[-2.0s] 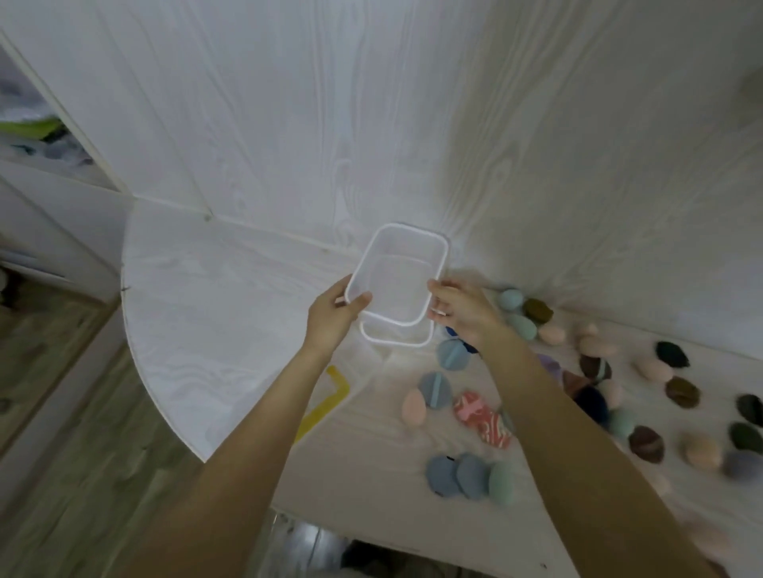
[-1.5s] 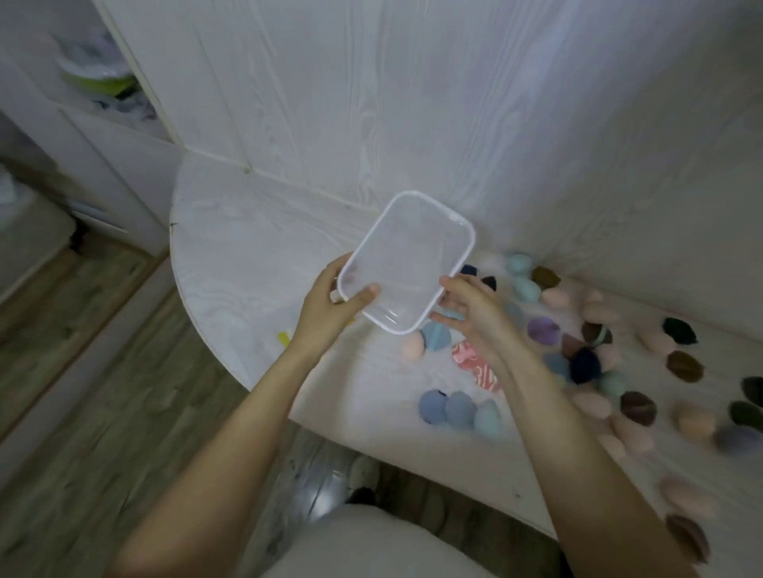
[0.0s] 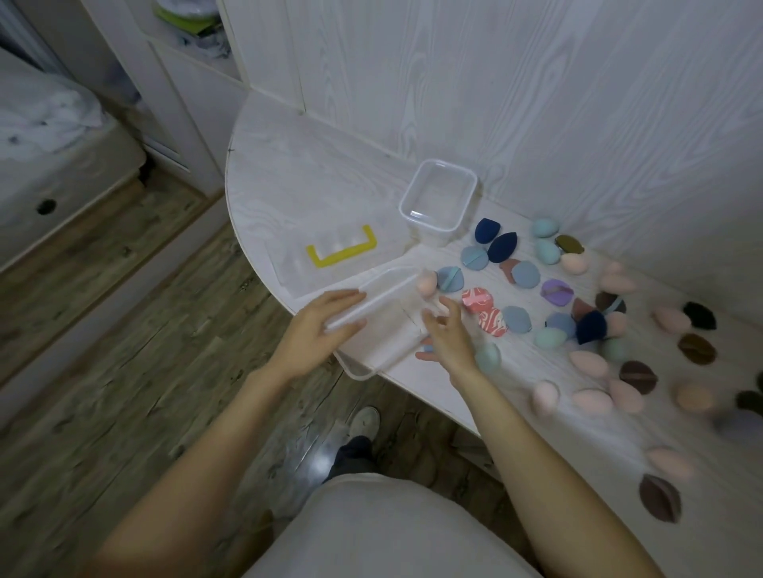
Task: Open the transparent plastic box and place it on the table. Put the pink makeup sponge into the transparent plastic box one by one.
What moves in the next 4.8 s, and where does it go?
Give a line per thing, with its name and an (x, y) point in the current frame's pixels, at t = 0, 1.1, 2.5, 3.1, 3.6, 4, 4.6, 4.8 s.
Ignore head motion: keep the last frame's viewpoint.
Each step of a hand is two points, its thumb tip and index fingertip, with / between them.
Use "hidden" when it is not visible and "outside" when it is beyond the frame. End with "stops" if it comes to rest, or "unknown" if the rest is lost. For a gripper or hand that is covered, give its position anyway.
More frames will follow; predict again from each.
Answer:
transparent plastic box with hinged lid: (384, 324) (367, 298) (372, 290) stops
pink makeup sponge: (545, 397) (545, 397) (402, 320) (344, 339) (342, 327) (343, 327) (346, 329) hidden
pink makeup sponge: (593, 402) (593, 402) (536, 385) (431, 336) (381, 307) (364, 316) stops
pink makeup sponge: (427, 284) (427, 284) (427, 284) (427, 284) (427, 284) (427, 284) (429, 283) (448, 282)
left hand: (368, 321)/(368, 295) (328, 221)/(327, 201) (403, 324)/(408, 302) (355, 339)/(356, 340) (344, 348)/(361, 325) (351, 339)/(359, 300) (356, 335)/(369, 308) (353, 337)/(369, 309)
right hand: (419, 317)/(430, 302) (414, 315)/(429, 299) (530, 390)/(543, 376) (433, 340)/(436, 324) (373, 305)/(387, 296) (358, 305)/(365, 307) (437, 284)/(423, 271) (444, 285)/(450, 270)

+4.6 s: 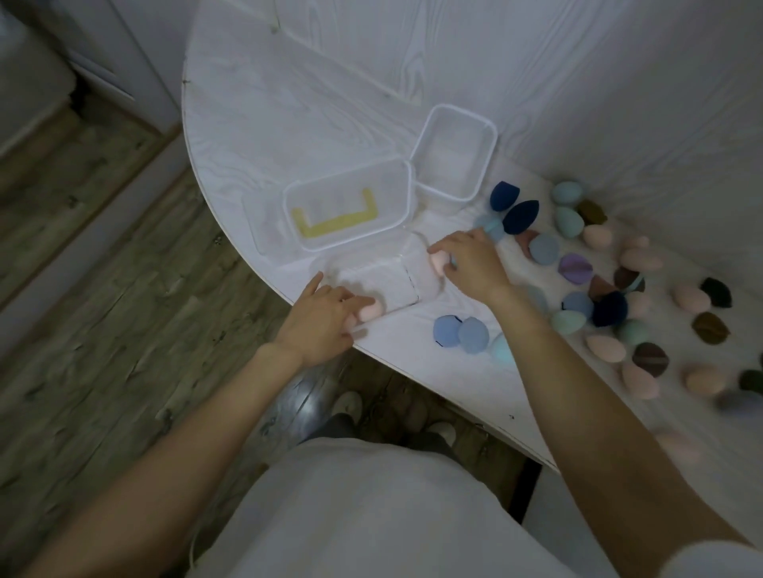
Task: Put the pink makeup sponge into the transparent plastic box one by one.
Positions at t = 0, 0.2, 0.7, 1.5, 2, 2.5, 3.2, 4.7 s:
pink makeup sponge: (440, 261) (466, 265) (394, 297) (395, 303) stops
pink makeup sponge: (606, 347) (606, 347) (606, 347) (606, 347) (606, 347) (606, 347) (606, 347) (539, 322)
pink makeup sponge: (640, 381) (640, 381) (640, 381) (640, 381) (640, 381) (640, 381) (640, 381) (606, 368)
left hand: (362, 327)/(374, 295) (357, 330)/(374, 295) (374, 330)/(377, 297) (382, 330)/(379, 289) (384, 329)/(383, 299) (382, 330)/(381, 304) (384, 331)/(382, 306) (539, 336)/(536, 313)
right hand: (449, 263)/(433, 246) (462, 269)/(469, 251) (392, 289)/(395, 278) (403, 288)/(406, 286) (402, 288)/(407, 280) (400, 282)/(408, 285) (400, 284)/(409, 284) (606, 377)/(615, 361)

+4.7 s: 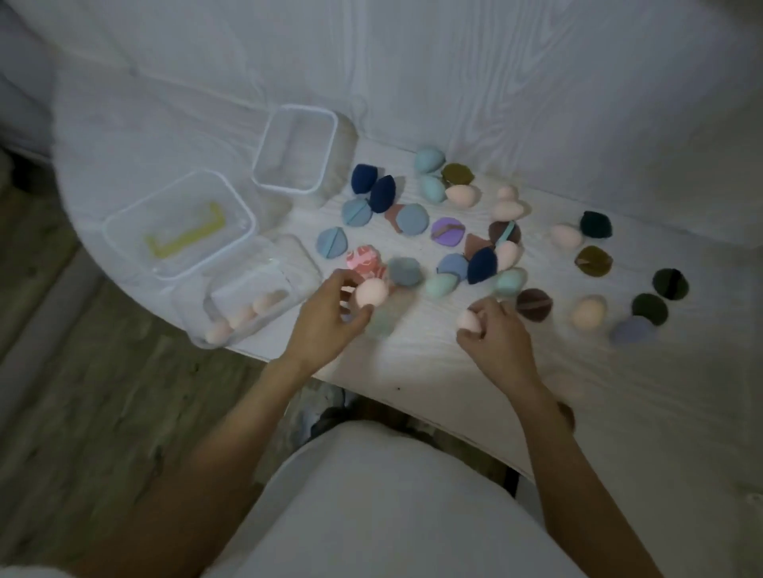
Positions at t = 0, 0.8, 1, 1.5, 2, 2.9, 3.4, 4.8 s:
pink makeup sponge: (372, 292) (195, 305) (196, 309) (195, 311) (194, 312) (197, 313) hidden (202, 298)
pink makeup sponge: (470, 322) (238, 267) (216, 269) (209, 288) (209, 294) (207, 300) hidden (222, 284)
pink makeup sponge: (461, 194) (461, 194) (461, 194) (461, 194) (461, 194) (461, 194) (461, 194) (306, 244)
pink makeup sponge: (505, 254) (505, 254) (505, 254) (505, 254) (505, 254) (505, 254) (505, 254) (408, 262)
left hand: (373, 305)/(363, 284) (194, 313)/(213, 292) (199, 310)/(212, 297) (199, 315)/(207, 310) (195, 306)/(206, 303) (195, 307)/(205, 305) (217, 273)/(235, 263) (311, 251)/(302, 233)
right hand: (463, 331)/(472, 313) (261, 281)/(258, 259) (245, 280)/(239, 261) (221, 288)/(237, 274) (229, 293)/(229, 281) (224, 305)/(218, 292) (269, 283)/(261, 272) (403, 264)/(409, 250)

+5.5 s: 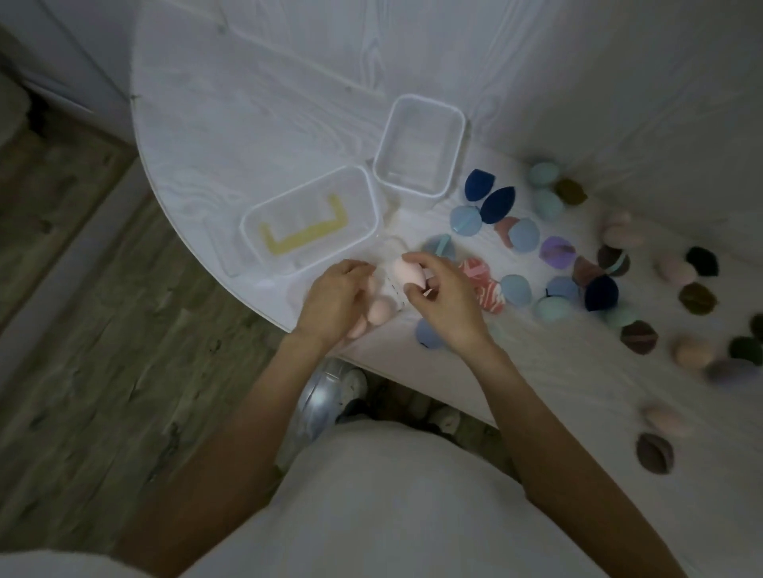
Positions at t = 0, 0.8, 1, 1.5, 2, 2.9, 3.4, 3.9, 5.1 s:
transparent plastic box with hinged lid: (346, 274) (346, 274) (346, 274) (346, 274) (346, 274) (424, 264) (445, 257) (432, 257) (441, 263)
pink makeup sponge: (371, 284) (368, 294) (368, 296) (366, 302) (365, 293) hidden hidden hidden hidden
pink makeup sponge: (409, 273) (411, 284) (401, 284) (393, 308) (419, 300) (466, 285) stops
pink makeup sponge: (622, 235) (622, 235) (622, 235) (622, 235) (622, 235) (620, 241) (588, 230) (454, 253) (462, 269)
left hand: (360, 289)/(371, 267) (372, 302)/(386, 291) (376, 305)/(381, 300) (380, 342)/(373, 311) (374, 333)/(374, 299) (443, 309)/(460, 280) (476, 300)/(471, 279) (460, 306)/(439, 264) (488, 298)/(462, 269)
right hand: (408, 285)/(405, 258) (411, 297)/(408, 270) (400, 295)/(400, 266) (397, 298)/(397, 299) (381, 296)/(394, 303) (598, 262)/(596, 244) (599, 240)/(591, 212) (478, 272)/(470, 263) (619, 226)/(605, 219)

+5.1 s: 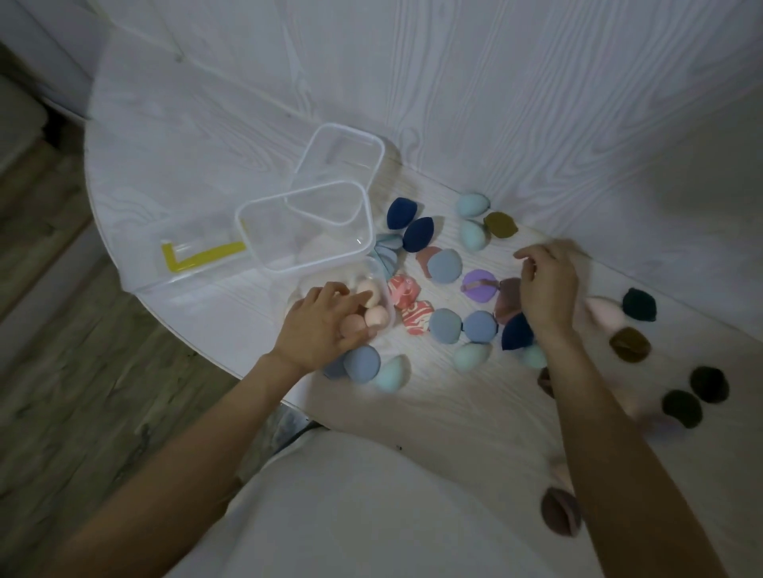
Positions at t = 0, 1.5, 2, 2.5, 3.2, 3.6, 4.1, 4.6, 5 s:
pink makeup sponge: (544, 253) (362, 281) (360, 282) (370, 281) stops
peach makeup sponge: (616, 403) (616, 403) (616, 403) (616, 403) (616, 403) (625, 401) (428, 347) (284, 283) (302, 280)
pink makeup sponge: (561, 472) (561, 472) (561, 472) (561, 472) (561, 472) (588, 477) (501, 374) (346, 280) (351, 288)
left hand: (374, 330)/(365, 298) (369, 336)/(363, 299) (370, 338)/(362, 297) (367, 337)/(360, 291) (512, 401)/(527, 382) (632, 423)/(640, 382) (446, 376)/(439, 339) (287, 304)/(273, 271) (294, 290)/(284, 266)
right hand: (533, 263)/(522, 255) (383, 301)/(380, 306) (374, 303)/(382, 306) (383, 295)/(373, 277) (571, 477)/(592, 449) (587, 484)/(593, 461) (499, 386)/(511, 373) (349, 297)/(336, 277) (357, 311)/(352, 304)

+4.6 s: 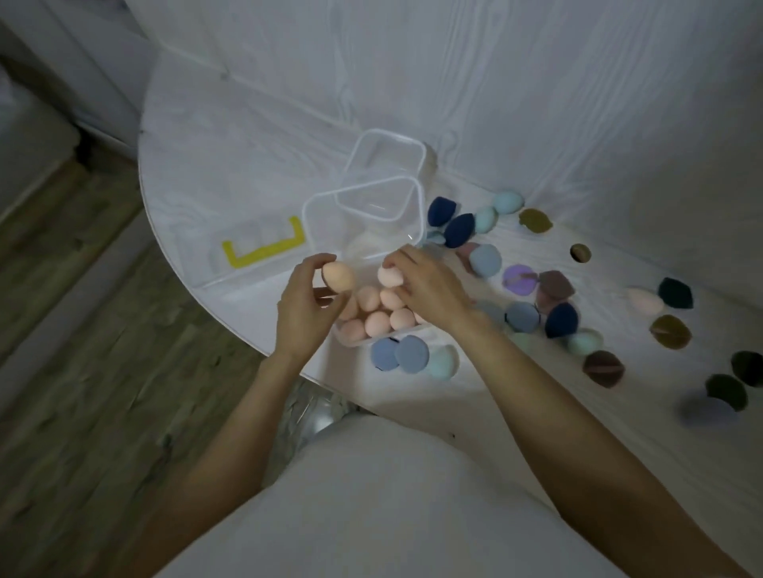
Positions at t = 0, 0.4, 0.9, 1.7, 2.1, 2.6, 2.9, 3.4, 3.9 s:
transparent plastic box with hinged lid: (374, 290) (374, 290) (374, 290) (374, 290) (374, 290) (392, 298) (389, 297) (394, 295) (436, 289)
peach makeup sponge: (337, 277) (351, 274) (357, 274) (381, 293) (374, 296) (380, 287) stops
left hand: (348, 293)/(336, 261) (353, 279)/(343, 257) (355, 278)/(345, 258) (372, 297)/(371, 287) (358, 299)/(365, 290) (341, 295)/(339, 280) (343, 295)/(337, 275) (458, 322)/(458, 289) (489, 321)/(481, 293)
right hand: (402, 287)/(390, 268) (406, 302)/(401, 296) (397, 288)/(397, 286) (373, 317)/(378, 321) (382, 299)/(388, 289) (390, 285)/(389, 288) (389, 292)/(391, 288) (579, 341)/(571, 330) (628, 301)/(630, 288)

